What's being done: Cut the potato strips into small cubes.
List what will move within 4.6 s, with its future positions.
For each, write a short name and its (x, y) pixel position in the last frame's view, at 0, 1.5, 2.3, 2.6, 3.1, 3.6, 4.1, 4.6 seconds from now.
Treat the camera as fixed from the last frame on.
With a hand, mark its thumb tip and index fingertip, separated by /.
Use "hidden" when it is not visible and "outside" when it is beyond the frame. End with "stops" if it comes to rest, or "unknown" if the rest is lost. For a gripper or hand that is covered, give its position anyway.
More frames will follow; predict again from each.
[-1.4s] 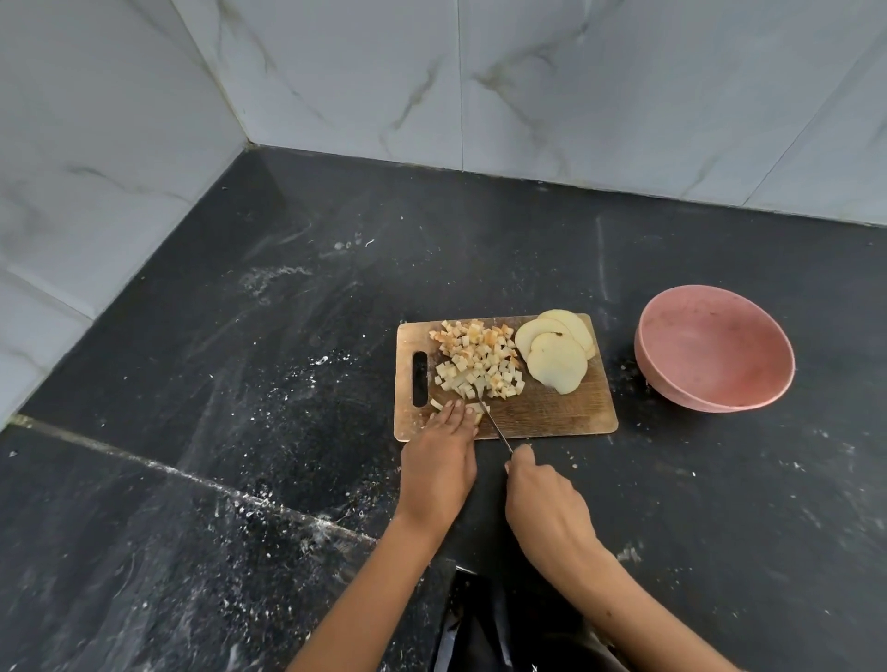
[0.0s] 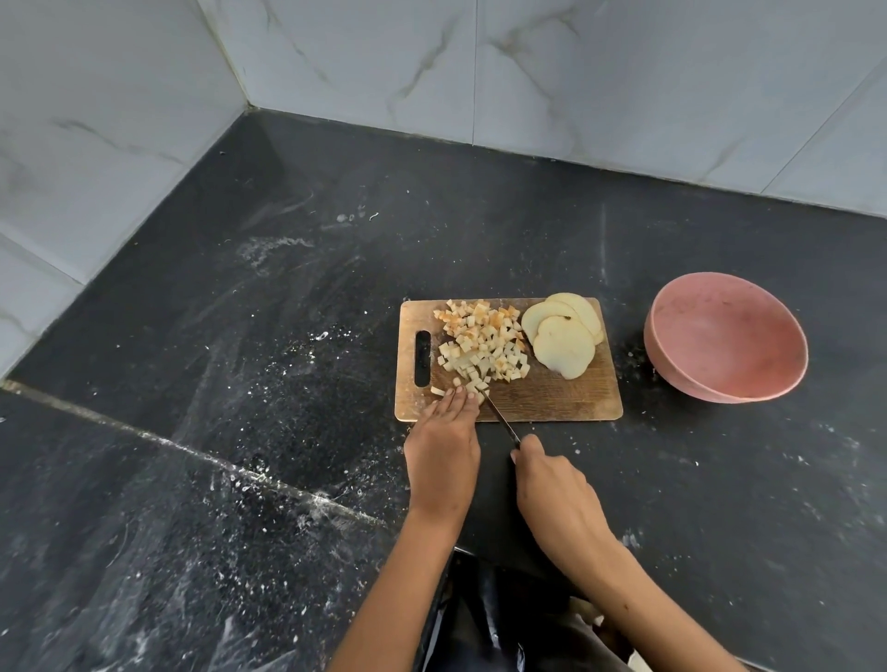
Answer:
yellow-handled knife: (504, 423) (502, 420) (488, 409) (503, 407) (493, 396) (475, 398) (486, 411) (486, 405)
right hand: (515, 446)/(525, 465) (513, 442)/(523, 459) (502, 437)/(510, 449) (512, 429)/(522, 451) (502, 414)/(514, 435) (489, 425)/(495, 439) (499, 439)/(507, 453) (498, 429)/(509, 448)

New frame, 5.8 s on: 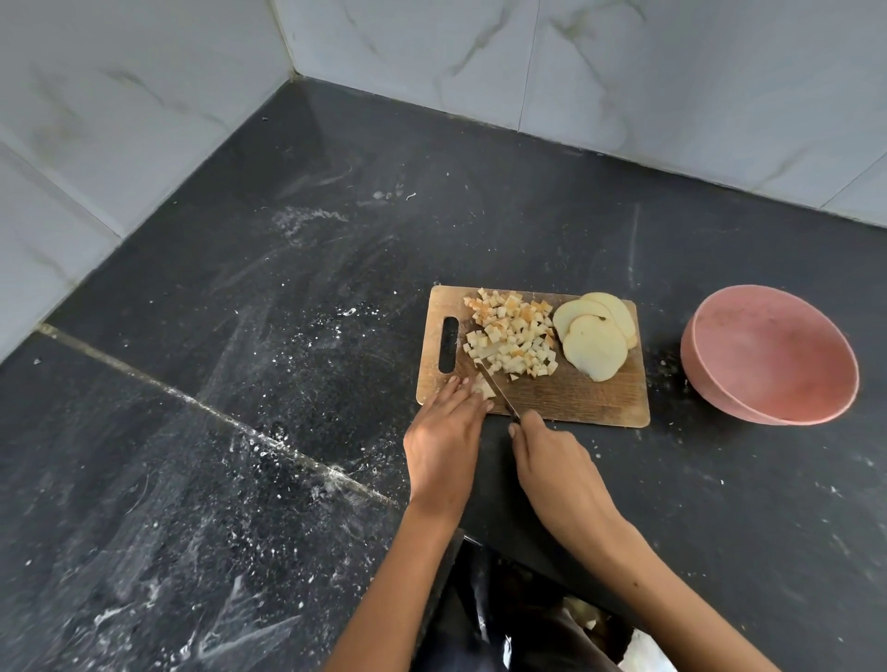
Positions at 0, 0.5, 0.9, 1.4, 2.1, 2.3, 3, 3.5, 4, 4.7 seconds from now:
yellow-handled knife: (503, 398) (513, 426) (513, 422) (494, 395) (506, 396) (496, 399) (512, 417) (497, 399) (493, 401) (494, 408)
bunch of potato strips: (481, 387) (481, 386) (482, 387) (475, 386) (473, 385) (470, 385) (472, 382) (469, 388) (466, 387) (463, 396)
left hand: (484, 405)/(483, 393) (482, 412)/(489, 403) (478, 411)/(486, 396) (473, 409)/(481, 393) (473, 406)/(474, 392) (468, 404)/(471, 396) (475, 403)/(477, 398) (468, 400)/(461, 389) (469, 394)/(465, 409) (459, 405)/(455, 397)
right hand: (509, 421)/(521, 443) (527, 453)/(535, 471) (524, 445)/(537, 463) (506, 415)/(518, 431) (511, 416)/(524, 441) (504, 419)/(517, 439) (528, 444)/(539, 460) (506, 418)/(521, 440) (509, 425)/(517, 437) (505, 423)/(522, 445)

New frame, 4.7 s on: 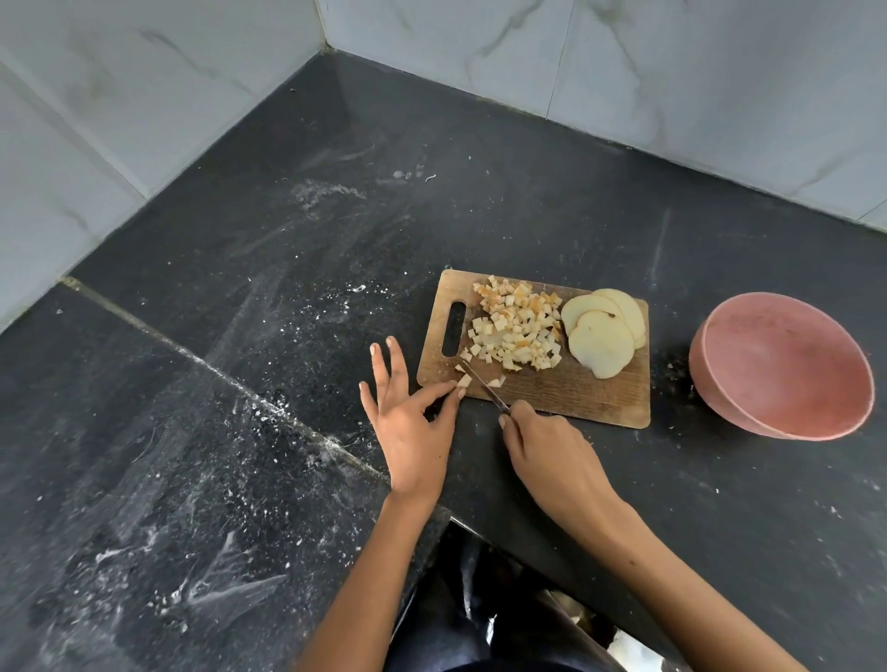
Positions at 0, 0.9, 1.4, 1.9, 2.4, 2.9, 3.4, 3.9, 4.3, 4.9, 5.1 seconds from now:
yellow-handled knife: (492, 395) (537, 381) (553, 364) (571, 397) (556, 413) (533, 405) (534, 405) (565, 404) (565, 383) (616, 369) (609, 377)
left hand: (459, 390)/(455, 381) (471, 388)/(460, 354) (501, 388)/(493, 345) (505, 379)/(511, 363) (507, 382)/(511, 376) (503, 375)/(500, 369) (503, 369)/(502, 370) (501, 379)/(489, 367) (499, 349)/(507, 328) (524, 394)/(528, 370) (515, 374)/(518, 369)
right hand: (501, 411)/(516, 434) (549, 398)/(561, 419) (556, 379)/(572, 409) (569, 408)/(585, 437) (557, 427)/(577, 464) (536, 421)/(545, 448) (538, 427)/(551, 446) (568, 419)/(587, 440) (565, 386)/(579, 387) (611, 384)/(618, 383) (602, 397)/(611, 406)

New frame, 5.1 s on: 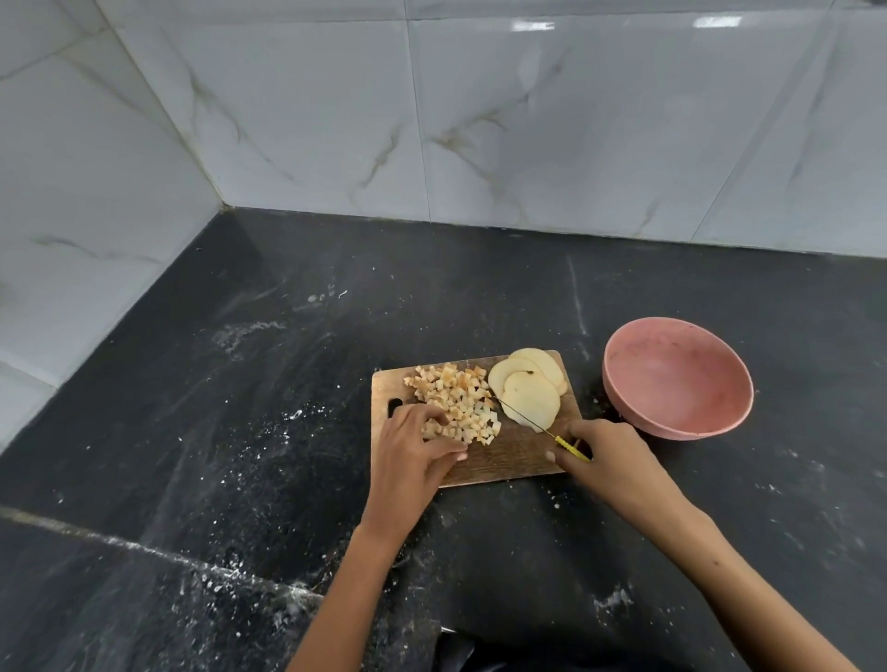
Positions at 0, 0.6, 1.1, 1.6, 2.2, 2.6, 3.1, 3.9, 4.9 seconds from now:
yellow-handled knife: (542, 430) (553, 418) (591, 403) (526, 436) (476, 455) (481, 457) (590, 442) (591, 444) (603, 457)
small stack of potato slices: (529, 400) (529, 400) (534, 402) (435, 431) (381, 487) (383, 478) (531, 459) (557, 436) (552, 442)
left hand: (462, 452)/(463, 447) (462, 401)/(464, 387) (554, 395)/(530, 359) (429, 415)/(418, 409) (369, 499)/(358, 487) (374, 498)/(364, 487) (518, 469)/(507, 457) (573, 452)/(559, 409) (572, 459)/(548, 422)
right hand: (543, 450)/(553, 455) (552, 442)/(566, 458) (583, 419)/(588, 441) (537, 451)/(554, 472) (482, 463)/(508, 486) (487, 463)/(513, 485) (600, 464)/(611, 497) (599, 464)/(601, 470) (612, 479)/(625, 504)

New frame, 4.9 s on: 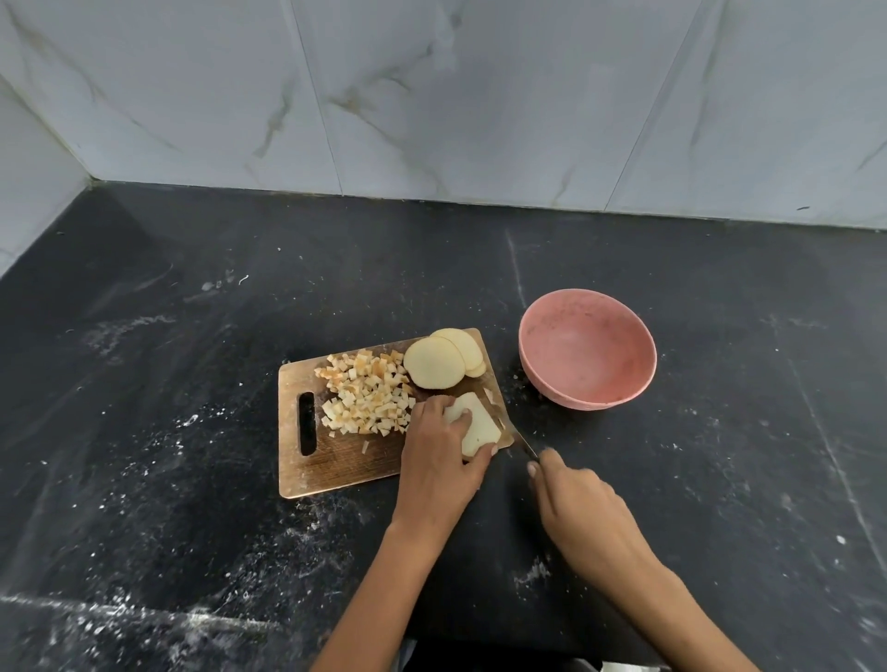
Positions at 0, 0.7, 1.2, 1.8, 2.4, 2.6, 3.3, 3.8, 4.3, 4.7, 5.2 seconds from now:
yellow-handled knife: (518, 436) (502, 432) (520, 452) (485, 410) (521, 464) (506, 432) (525, 482) (508, 441) (476, 420) (518, 473) (515, 468)
left hand: (491, 440)/(467, 404) (490, 442)/(467, 413) (491, 438)/(469, 404) (477, 459)/(463, 430) (477, 457)/(462, 430) (472, 457)/(460, 431) (472, 460)/(463, 439) (472, 460)/(463, 442) (467, 462)/(464, 444) (473, 462)/(463, 447) (467, 456)/(454, 437)
right hand: (526, 458)/(540, 481) (528, 473)/(528, 471) (532, 479)/(541, 505) (500, 444)/(501, 432) (532, 486)/(538, 519) (517, 453)/(526, 483) (544, 512)/(559, 530) (522, 464)/(534, 491) (499, 457)/(498, 441) (529, 500)/(544, 518) (523, 495)/(538, 517)

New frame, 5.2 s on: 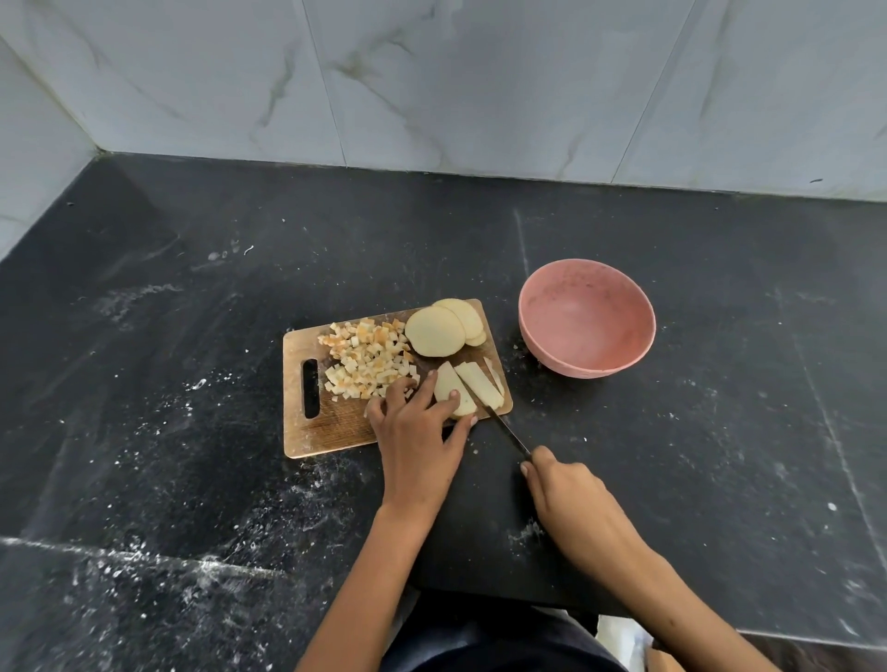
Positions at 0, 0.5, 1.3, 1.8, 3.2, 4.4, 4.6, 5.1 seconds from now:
yellow-handled knife: (511, 432) (472, 392) (500, 431) (466, 394) (485, 409) (478, 369) (472, 390) (462, 391)
right hand: (519, 457)/(533, 478) (483, 411)/(489, 421) (510, 451)/(515, 482) (479, 416)/(483, 421) (495, 424)/(505, 450) (481, 396)/(491, 393) (482, 405)/(494, 417) (479, 424)/(480, 420)

